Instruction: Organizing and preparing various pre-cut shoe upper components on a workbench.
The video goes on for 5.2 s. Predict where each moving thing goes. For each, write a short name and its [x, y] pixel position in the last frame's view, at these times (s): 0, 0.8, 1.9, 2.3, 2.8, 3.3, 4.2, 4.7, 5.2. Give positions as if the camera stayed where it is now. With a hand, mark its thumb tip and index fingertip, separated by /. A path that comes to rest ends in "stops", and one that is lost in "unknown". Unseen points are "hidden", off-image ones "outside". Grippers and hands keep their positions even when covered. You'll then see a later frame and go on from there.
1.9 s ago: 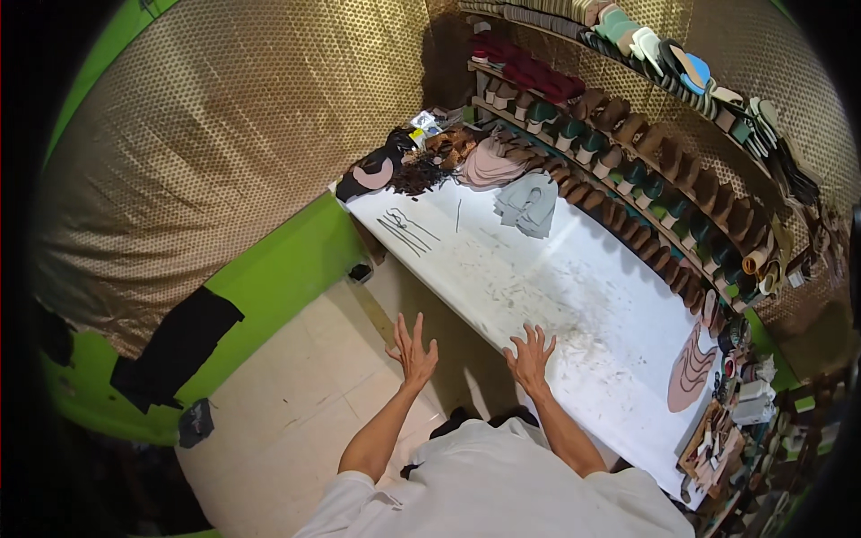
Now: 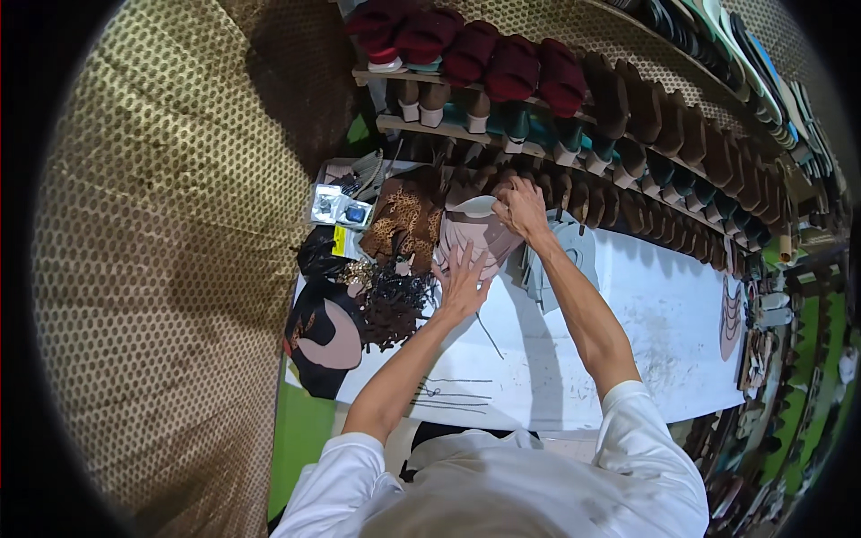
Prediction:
pink U-shaped shoe upper piece: [482, 223] [550, 357] [560, 400] stops
thin black trim strip: [457, 381] [457, 381] [457, 381] [467, 378] [532, 392] [565, 397] [566, 395] stops
left hand: [488, 283]/[485, 253] [479, 343]/[478, 319] [465, 383]/[465, 369] [480, 381]/[485, 366] [496, 382]/[494, 379] [520, 380]/[519, 377] [506, 376]/[523, 364] stops
right hand: [498, 205]/[499, 199] [572, 369]/[568, 359] [509, 383]/[509, 377] [489, 375]/[491, 371] [560, 394]/[563, 392] [588, 405]/[590, 403] [527, 381]/[530, 376] [537, 366]/[538, 362] [532, 364]/[534, 362]

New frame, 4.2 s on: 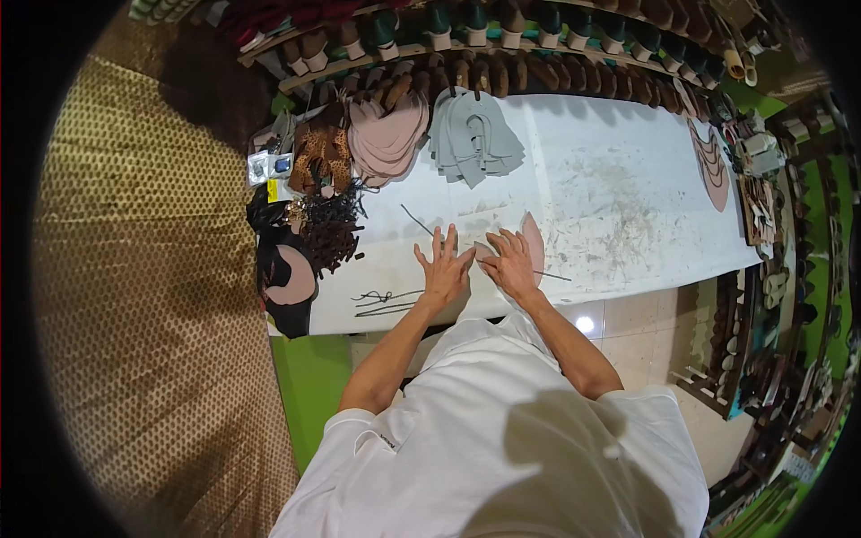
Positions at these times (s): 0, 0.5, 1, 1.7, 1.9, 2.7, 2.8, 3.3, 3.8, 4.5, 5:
right hand: [482, 267]/[485, 262] [485, 248]/[487, 245] [481, 247]/[484, 245] [483, 247]/[485, 244] [485, 248]/[487, 244] [502, 253]/[505, 250] [502, 255]/[505, 255] [501, 256]/[504, 256] [497, 258]/[502, 259] [496, 259]/[500, 258] [504, 265]/[506, 257]

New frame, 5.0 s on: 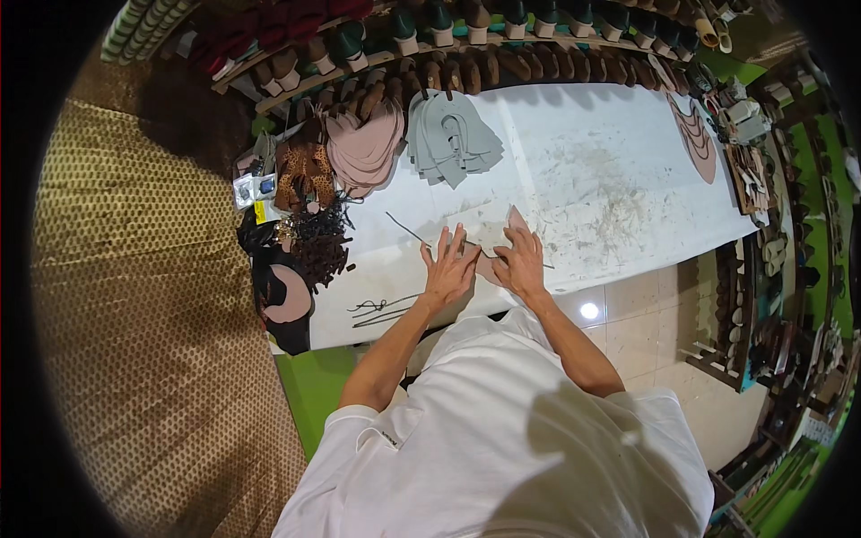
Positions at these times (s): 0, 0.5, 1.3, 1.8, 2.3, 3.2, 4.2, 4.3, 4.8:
pink U-shaped shoe upper piece: [492, 272] [493, 272] [494, 273] [495, 275] [499, 274] [508, 272] stops
right hand: [495, 261]/[497, 253] [500, 260]/[504, 259] [498, 264]/[500, 264] [498, 265]/[502, 262] [524, 273]/[526, 264] [524, 261]/[528, 261] [521, 253]/[526, 252] stops

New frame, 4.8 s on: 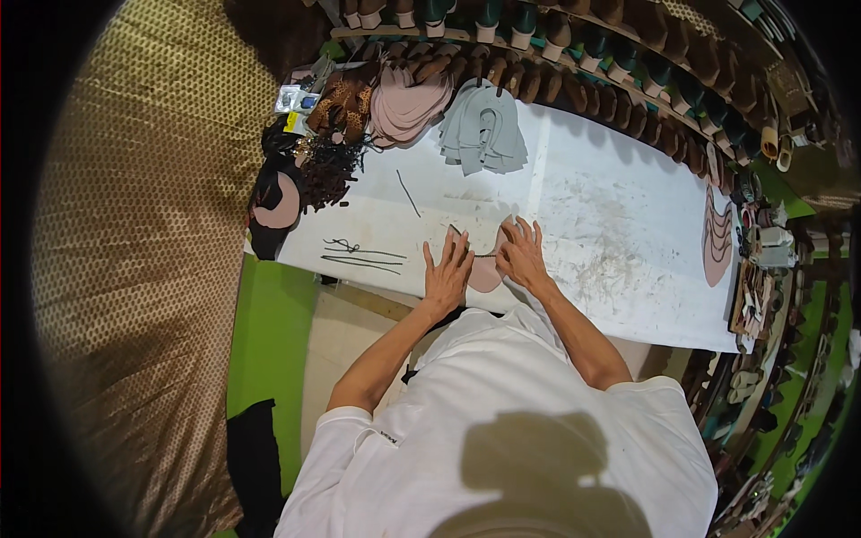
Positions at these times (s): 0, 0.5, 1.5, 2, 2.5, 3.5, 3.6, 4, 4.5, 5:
left hand: [463, 273]/[473, 251] [458, 283]/[475, 253] [469, 280]/[478, 256] [468, 280]/[478, 255] [468, 281]/[478, 256] [471, 283]/[484, 253] [472, 283]/[484, 253] [473, 281]/[487, 254] stops
right hand: [499, 256]/[506, 257] [499, 254]/[506, 254] [503, 277]/[513, 272] [522, 255]/[528, 254] [520, 248]/[526, 246] [519, 246]/[522, 242] [519, 246]/[522, 242] [517, 240]/[518, 237] [516, 239]/[518, 236] [513, 234]/[513, 233]

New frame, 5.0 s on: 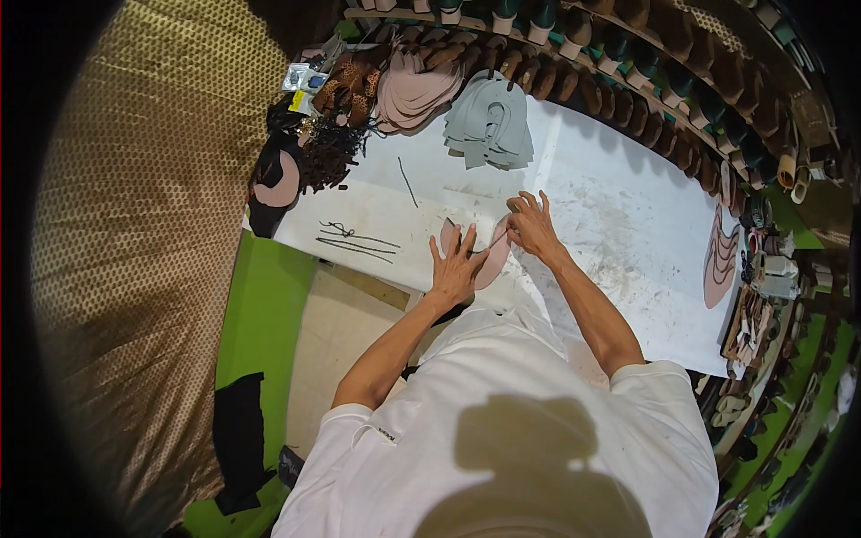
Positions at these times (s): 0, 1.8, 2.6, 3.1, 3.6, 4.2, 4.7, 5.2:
left hand: [471, 272]/[488, 250] [480, 265]/[492, 244] [484, 261]/[494, 238] [488, 255]/[498, 240] [488, 252]/[498, 232] [487, 252]/[500, 229] [486, 254]/[499, 228] [459, 274]/[466, 250]
right hand: [513, 232]/[513, 231] [504, 226]/[503, 223] [510, 226]/[509, 221] [509, 224]/[512, 222] [506, 224]/[512, 221] [508, 221]/[516, 213] [510, 221]/[508, 215] [500, 262]/[493, 249]

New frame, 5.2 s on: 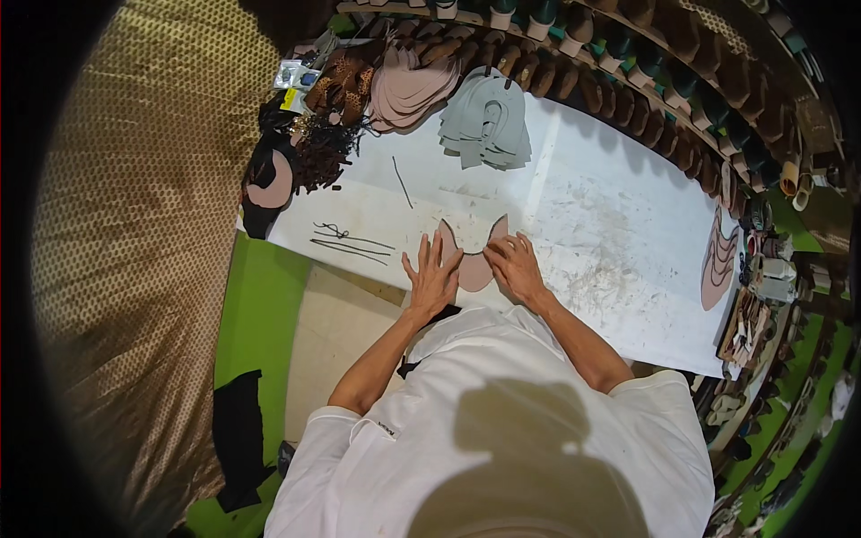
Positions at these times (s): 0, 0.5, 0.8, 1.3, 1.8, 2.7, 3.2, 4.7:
pink U-shaped shoe upper piece: [474, 272] [471, 270] [473, 270] [466, 271] [466, 271] [472, 269] [471, 269] [622, 335]
thin black trim strip: [474, 254] [472, 253] [472, 252] [469, 251] [469, 251] [472, 251] [471, 251] [625, 322]
left hand: [454, 276]/[461, 251] [456, 275]/[461, 250] [447, 264]/[430, 239] [443, 254]/[451, 232] [447, 256]/[453, 230] [445, 258]/[427, 235] [443, 247]/[435, 246] [600, 320]/[584, 307]
right hand: [495, 264]/[489, 251] [487, 270]/[480, 255] [504, 254]/[515, 238] [462, 257]/[456, 242] [463, 251]/[458, 236] [499, 248]/[514, 235] [500, 246]/[506, 246] [648, 324]/[648, 320]

